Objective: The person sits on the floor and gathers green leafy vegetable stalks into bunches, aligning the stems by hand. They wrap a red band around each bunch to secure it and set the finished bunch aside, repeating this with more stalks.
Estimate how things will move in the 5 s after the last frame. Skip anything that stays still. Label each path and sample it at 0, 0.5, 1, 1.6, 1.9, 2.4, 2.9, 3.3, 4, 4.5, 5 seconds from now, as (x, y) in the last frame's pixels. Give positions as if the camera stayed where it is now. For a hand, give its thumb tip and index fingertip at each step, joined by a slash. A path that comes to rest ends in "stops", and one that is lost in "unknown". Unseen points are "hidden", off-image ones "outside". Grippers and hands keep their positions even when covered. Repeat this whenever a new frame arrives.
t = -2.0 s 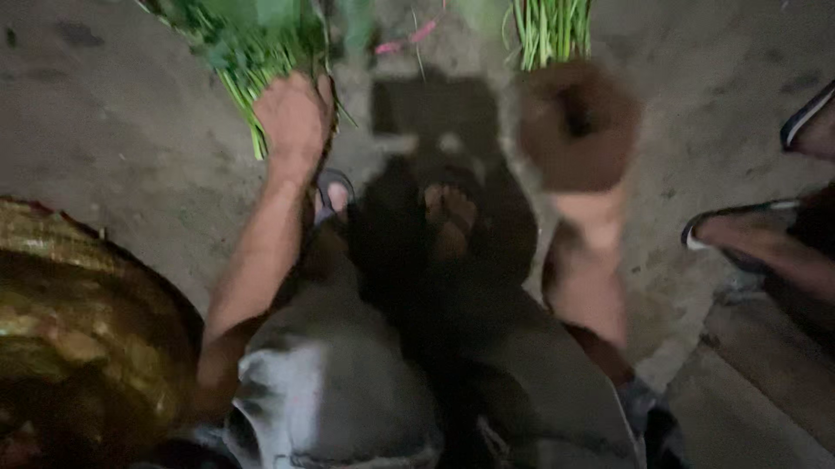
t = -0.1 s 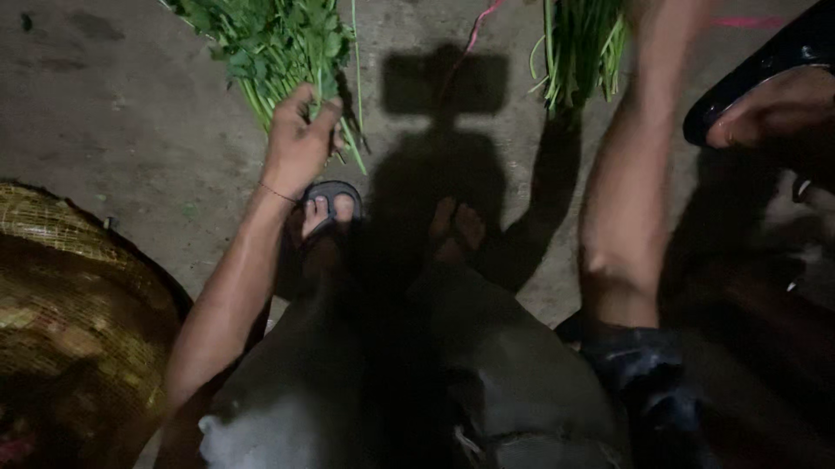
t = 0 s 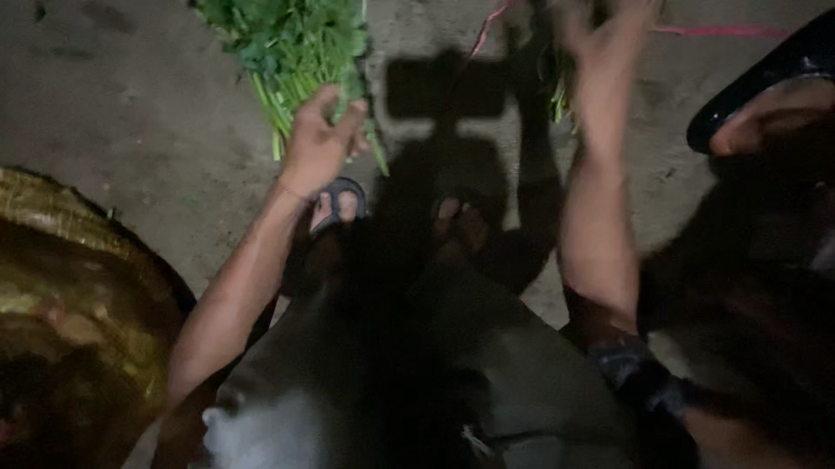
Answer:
single leafy celery stalk: (359, 104) (405, 74) (438, 65) hidden hidden hidden hidden hidden hidden hidden hidden
small handful of celery stalks: hidden hidden hidden hidden hidden hidden hidden hidden (431, 24) (389, 42) (437, 24)
left hand: (361, 103)/(360, 98) (410, 107)/(413, 107) (442, 145)/(424, 109) (376, 87)/(370, 76) (380, 100)/(371, 95) (448, 150)/(432, 139) (330, 101)/(306, 94) (313, 97)/(308, 97) (325, 99)/(297, 73) (401, 71)/(416, 63) (417, 77)/(418, 52)

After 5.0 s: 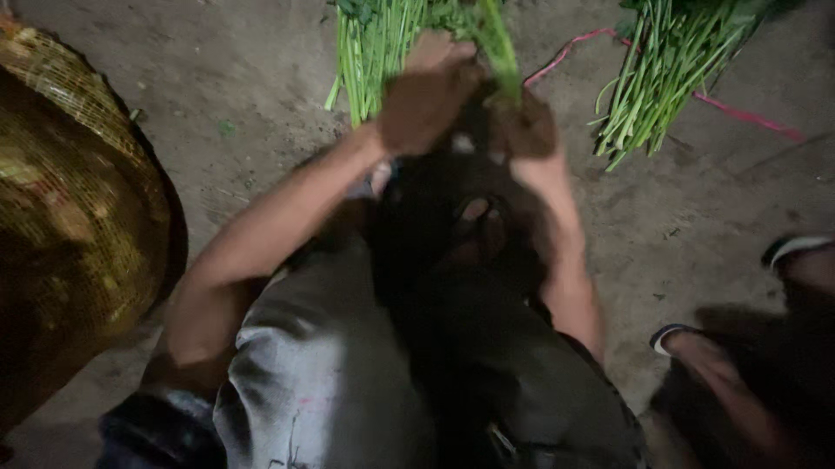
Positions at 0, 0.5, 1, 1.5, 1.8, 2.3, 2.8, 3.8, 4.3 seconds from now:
small handful of celery stalks: (496, 46) (770, 82) outside (551, 44) (515, 64) (481, 69) (487, 87) (481, 79) (480, 76)
left hand: (461, 86)/(467, 65) (422, 47)/outside (437, 55)/(423, 11) (557, 107)/(581, 104) (536, 99)/(556, 114) (487, 75)/(506, 86) (499, 91)/(515, 99) (480, 100)/(491, 116) (475, 92)/(489, 117)
right hand: (497, 102)/(486, 110) (769, 185)/(708, 195) outside (541, 140)/(520, 153) (541, 135)/(534, 145) (761, 78)/(690, 77) (833, 106)/outside (789, 81)/(755, 78) (819, 109)/(786, 107)

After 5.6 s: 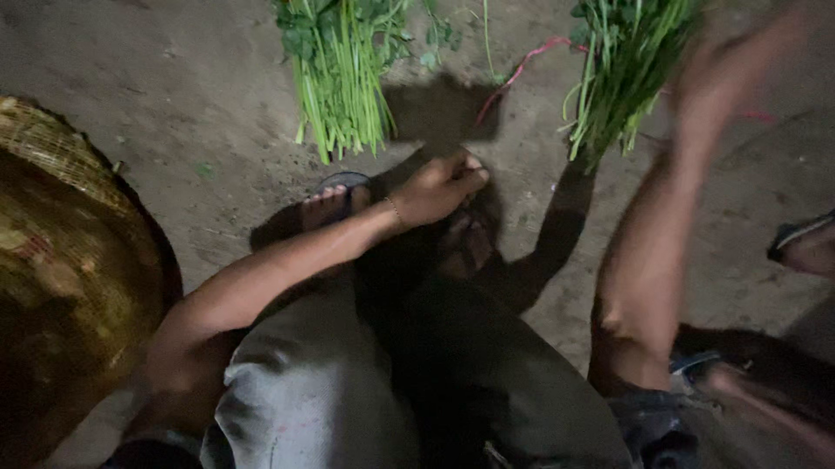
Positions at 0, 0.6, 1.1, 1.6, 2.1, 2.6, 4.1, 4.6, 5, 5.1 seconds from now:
large bunch of leafy celery stalks: (339, 65) (339, 65) (339, 65) (321, 77) (311, 66) (314, 71) (179, 115) outside (253, 71) (259, 72)
loose leafy celery sprig: hidden hidden hidden hidden hidden hidden (346, 46) (469, 39) hidden hidden
left hand: (486, 175)/(480, 181) (453, 153)/(451, 154) (444, 142)/(441, 144) (353, 97)/(299, 71) (363, 85)/(373, 92) (357, 88)/(350, 78) (281, 58)/(293, 58) (193, 32)/(212, 37) (298, 97)/(307, 96) (301, 100)/(309, 102)
right hand: (713, 19)/outside (471, 14)/outside unknown

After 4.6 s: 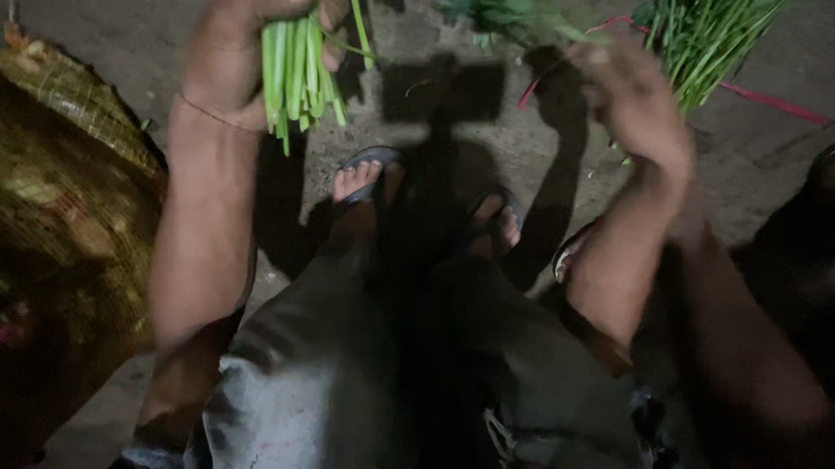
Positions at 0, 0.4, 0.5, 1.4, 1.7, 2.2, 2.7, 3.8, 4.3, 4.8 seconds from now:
large bunch of leafy celery stalks: (298, 59) (347, 40) (345, 41) (264, 14) (263, 1) outside (366, 10) (472, 56) (465, 72) (446, 58)
loose leafy celery sprig: (493, 17) (493, 17) (493, 17) outside outside hidden hidden hidden hidden hidden
left hand: outside/(313, 2) (354, 67)/(361, 66) (356, 71)/(362, 73) (263, 31)/(311, 6) (256, 28)/outside (380, 45)/(406, 27) (378, 62)/(396, 43) (467, 117)/(482, 115) (469, 102)/(484, 103) (449, 103)/(464, 103)
right hand: (599, 65)/(589, 58) outside outside outside (500, 13)/outside unknown

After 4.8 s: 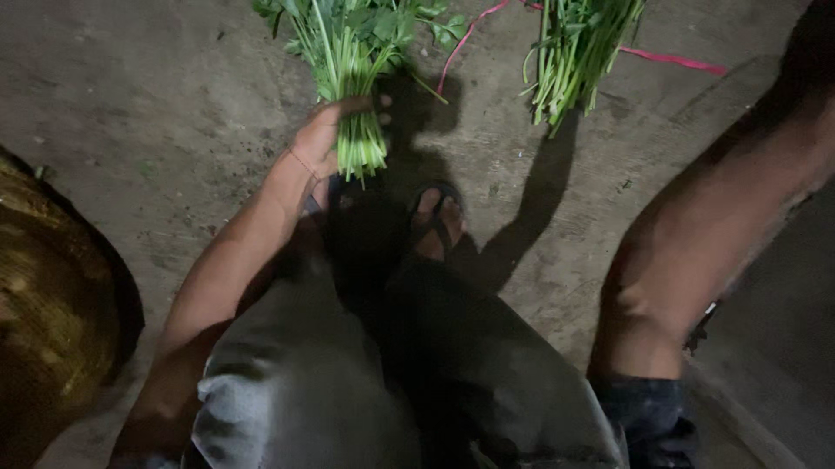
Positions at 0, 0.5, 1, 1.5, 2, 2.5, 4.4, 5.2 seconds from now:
large bunch of leafy celery stalks: (352, 63) (360, 65) (383, 55) (369, 67) (357, 64) (344, 58) outside outside
single leafy celery stalk: hidden hidden hidden (407, 78) (435, 75) hidden hidden hidden
left hand: (360, 105)/(376, 103) (378, 81)/(382, 81) (354, 47)/(395, 61) (382, 94)/(394, 93) (376, 97)/(379, 94) (356, 95)/(371, 94) (351, 107)/(363, 109) (364, 111)/(376, 113)
right hand: outside (577, 65)/(586, 58) (372, 128)/(397, 92) (411, 132)/(420, 115) (480, 113)/(475, 117) unknown

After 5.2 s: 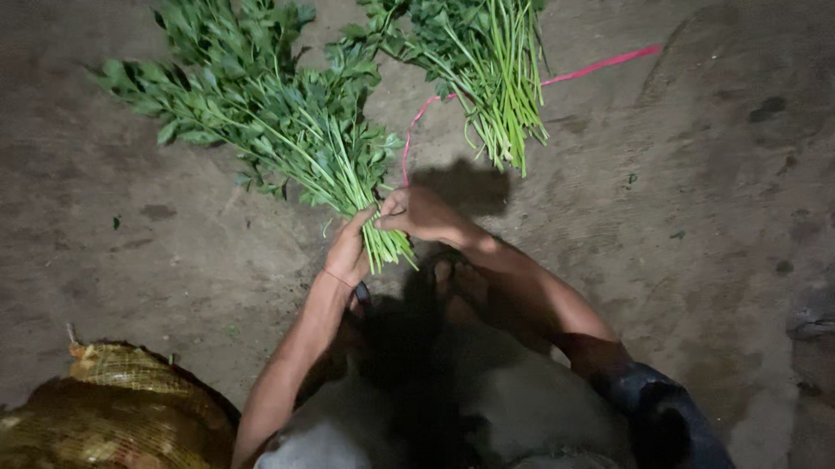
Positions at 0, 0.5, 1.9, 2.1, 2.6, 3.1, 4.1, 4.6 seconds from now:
large bunch of leafy celery stalks: (287, 124) (283, 131) (335, 162) (331, 160) (319, 163) (330, 168) (340, 172) (325, 173)
left hand: (371, 208)/(383, 204) (369, 212)/(375, 210) (363, 192)/(393, 188) (374, 203)/(386, 198) (371, 211)/(376, 198) (370, 210)/(395, 204) (373, 204)/(396, 202) (360, 211)/(371, 199)
right hand: (377, 225)/(384, 219) (478, 91)/(480, 87) (376, 243)/(393, 226) (382, 230)/(393, 227) (523, 71)/(529, 66) (524, 52)/(537, 46) (385, 217)/(387, 197) unknown

